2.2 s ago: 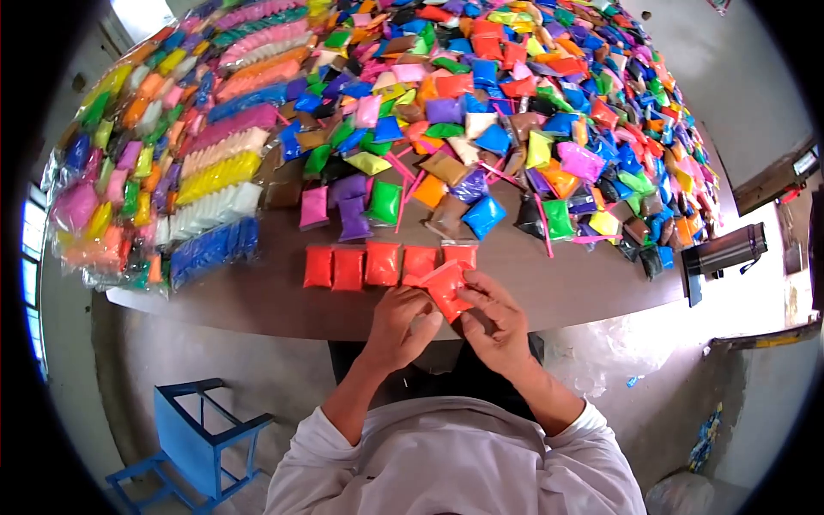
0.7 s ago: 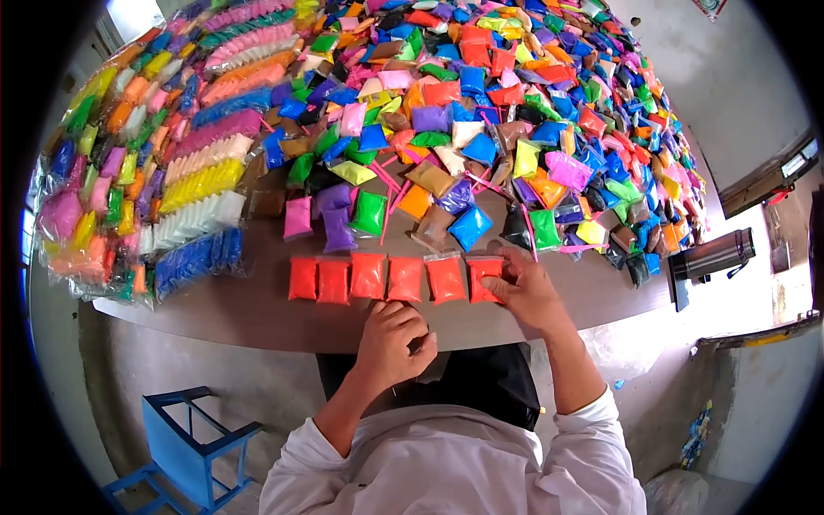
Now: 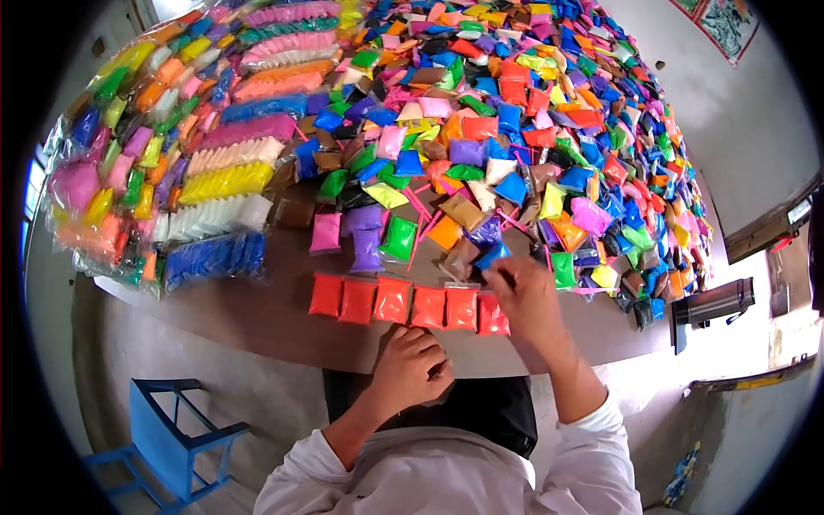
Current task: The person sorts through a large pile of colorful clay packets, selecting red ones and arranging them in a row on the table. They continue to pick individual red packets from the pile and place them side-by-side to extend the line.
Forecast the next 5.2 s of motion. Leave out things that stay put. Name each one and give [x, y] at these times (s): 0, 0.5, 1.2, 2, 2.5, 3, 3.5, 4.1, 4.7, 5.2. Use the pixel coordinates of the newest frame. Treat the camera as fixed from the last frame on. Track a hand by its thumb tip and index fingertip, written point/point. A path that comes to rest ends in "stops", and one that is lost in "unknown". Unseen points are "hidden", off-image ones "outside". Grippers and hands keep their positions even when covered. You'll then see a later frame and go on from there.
red clay packet: [434, 151] [439, 221] [446, 342] [469, 367] [529, 316] stops
red clay packet: hidden hidden hidden hidden hidden hidden hidden [674, 210] [643, 195] [648, 261]
left hand: [446, 363]/[439, 364] [443, 361]/[434, 364] [451, 360]/[450, 354] [465, 386]/[451, 381] [458, 376]/[448, 379] [456, 370]/[451, 377] stops
right hand: [487, 277]/[493, 273] [435, 170]/[431, 162] [453, 359]/[446, 350] [467, 382]/[458, 373] [527, 319]/[538, 312] [529, 321]/[538, 320] [527, 320]/[534, 316] [641, 254]/[639, 251] [633, 210]/[637, 196] [656, 265]/[637, 258]

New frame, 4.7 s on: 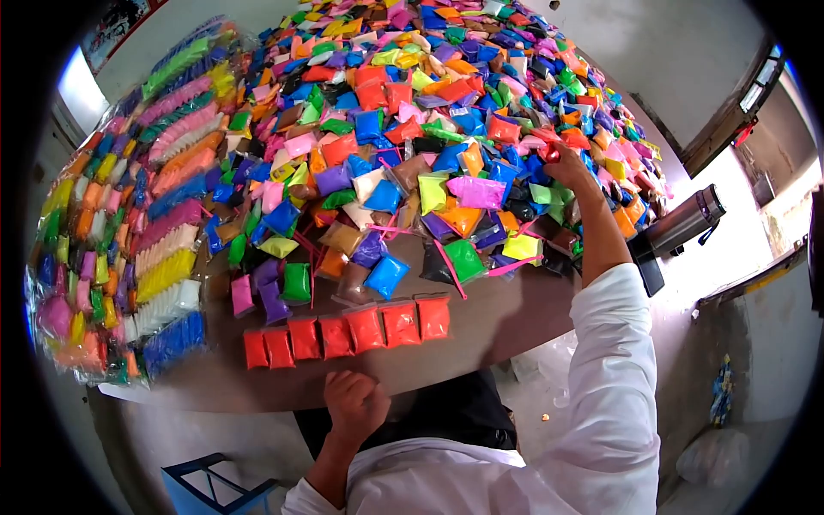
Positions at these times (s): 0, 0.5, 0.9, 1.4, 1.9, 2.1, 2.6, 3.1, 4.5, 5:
red clay packet: [366, 328] [366, 328] [366, 328] [366, 328] [366, 328] [366, 328] [366, 328] [366, 328] [362, 329] [349, 336]
red clay packet: [400, 324] [400, 324] [400, 324] [400, 324] [400, 324] [400, 324] [400, 324] [400, 324] [400, 324] [381, 328]
red clay packet: [547, 143] [551, 219] [415, 365] [371, 385] [473, 320] [464, 291] [466, 310] stops
right hand: [544, 163]/[547, 146] [572, 216]/[547, 217] [426, 362]/[426, 362] [370, 403]/[363, 388] [473, 320]/[466, 316] [462, 294]/[456, 288] [466, 312]/[479, 284] [363, 383]/[359, 369] [352, 384]/[365, 339] [361, 384]/[378, 339]

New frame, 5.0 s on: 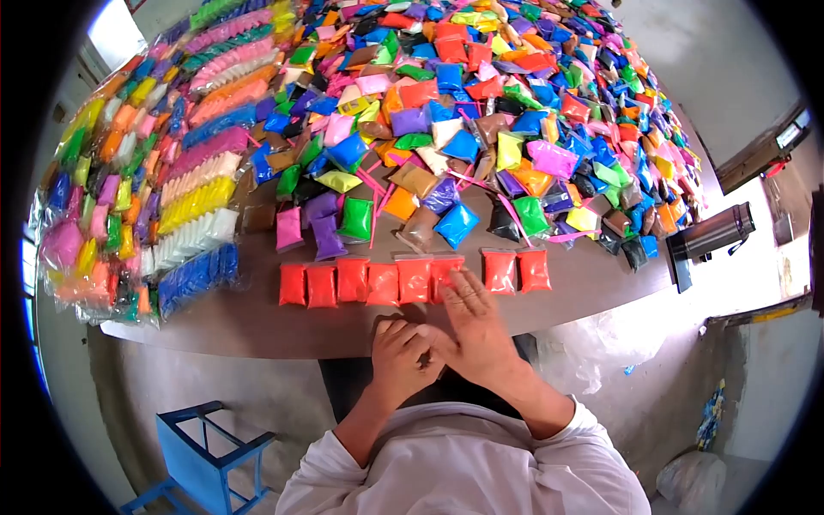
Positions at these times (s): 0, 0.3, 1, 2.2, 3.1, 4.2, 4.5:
red clay packet: [533, 270] [533, 263] [505, 269] stops
red clay packet: [484, 89] [484, 89] [484, 89] [470, 301] [444, 328] [524, 305] [542, 273]
right hand: [423, 332]/[447, 286] [498, 303]/[522, 272] [532, 179]/[532, 163] [464, 300]/[463, 293] [438, 336]/[431, 331] [515, 305]/[512, 295] [537, 272]/[540, 259]

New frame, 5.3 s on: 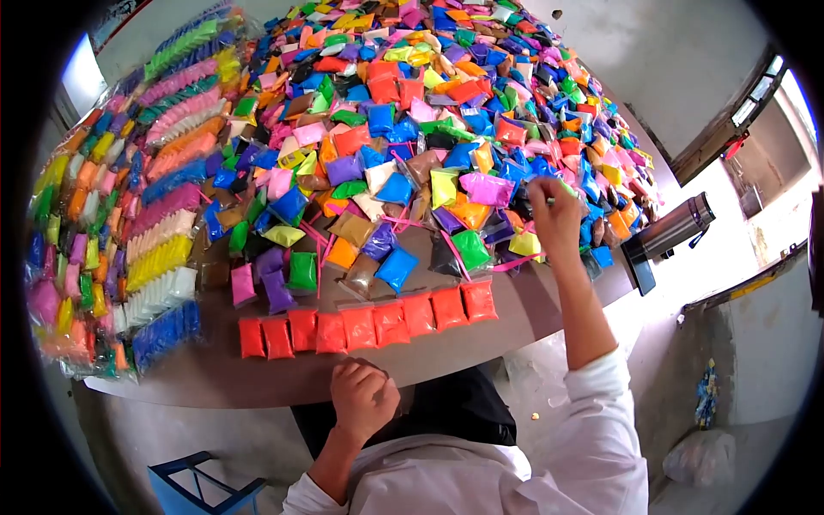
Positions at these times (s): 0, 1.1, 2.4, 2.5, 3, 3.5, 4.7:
red clay packet: [510, 131] [420, 342] [508, 292] stops
right hand: [531, 185]/[534, 183] [420, 354]/[418, 345] [508, 295]/[515, 295] [505, 295]/[517, 291] [514, 291]/[524, 287] [493, 305]/[500, 292] [362, 339]/[366, 328]

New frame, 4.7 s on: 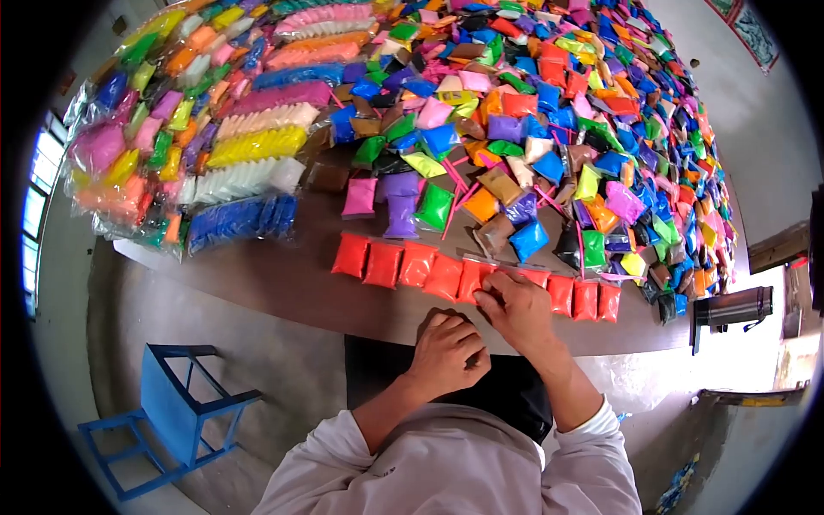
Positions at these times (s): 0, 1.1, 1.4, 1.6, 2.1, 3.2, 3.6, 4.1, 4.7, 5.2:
red clay packet: [519, 104] [519, 104] [519, 104] [519, 104] [518, 104] [496, 333] [498, 338] [495, 334] [646, 313] [628, 308]
left hand: [482, 350]/[475, 350] [488, 358]/[483, 340] [481, 349]/[480, 348] [482, 349]/[477, 351] [484, 346]/[480, 347] [489, 358]/[488, 341] [490, 354]/[490, 339] [491, 352]/[489, 343] [483, 349]/[476, 352] [484, 345]/[478, 349]
right hand: [478, 295]/[487, 286] [367, 284]/[369, 264] [436, 231]/[443, 222] [553, 124]/[553, 119] [519, 111]/[533, 104] [496, 337]/[493, 327] [496, 337]/[493, 333] [497, 348]/[486, 338] [648, 314]/[642, 307] [632, 312]/[635, 316]

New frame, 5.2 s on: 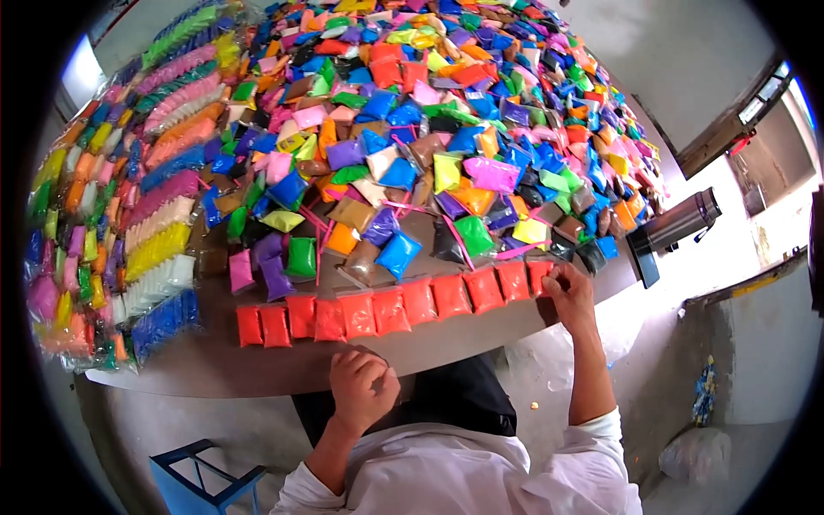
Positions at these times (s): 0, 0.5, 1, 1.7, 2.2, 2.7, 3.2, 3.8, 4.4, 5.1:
red clay packet: [413, 76] [413, 76] [418, 75] [444, 101] [601, 273] [404, 356] [393, 359] stops
left hand: [388, 371]/[381, 377] [389, 372]/[381, 374] [389, 372]/[379, 375] [387, 372]/[381, 376] [386, 369]/[381, 377] [396, 376]/[394, 369] [397, 378]/[391, 363] [398, 381]/[390, 370] stops
right hand: [548, 279]/[553, 282] [490, 159]/[497, 164] [410, 81]/[429, 81] [445, 95]/[447, 105] [605, 268]/[595, 261] [404, 363]/[398, 348] [384, 360]/[375, 354] [384, 369]/[375, 361] [385, 370]/[376, 356] [394, 376]/[390, 363]

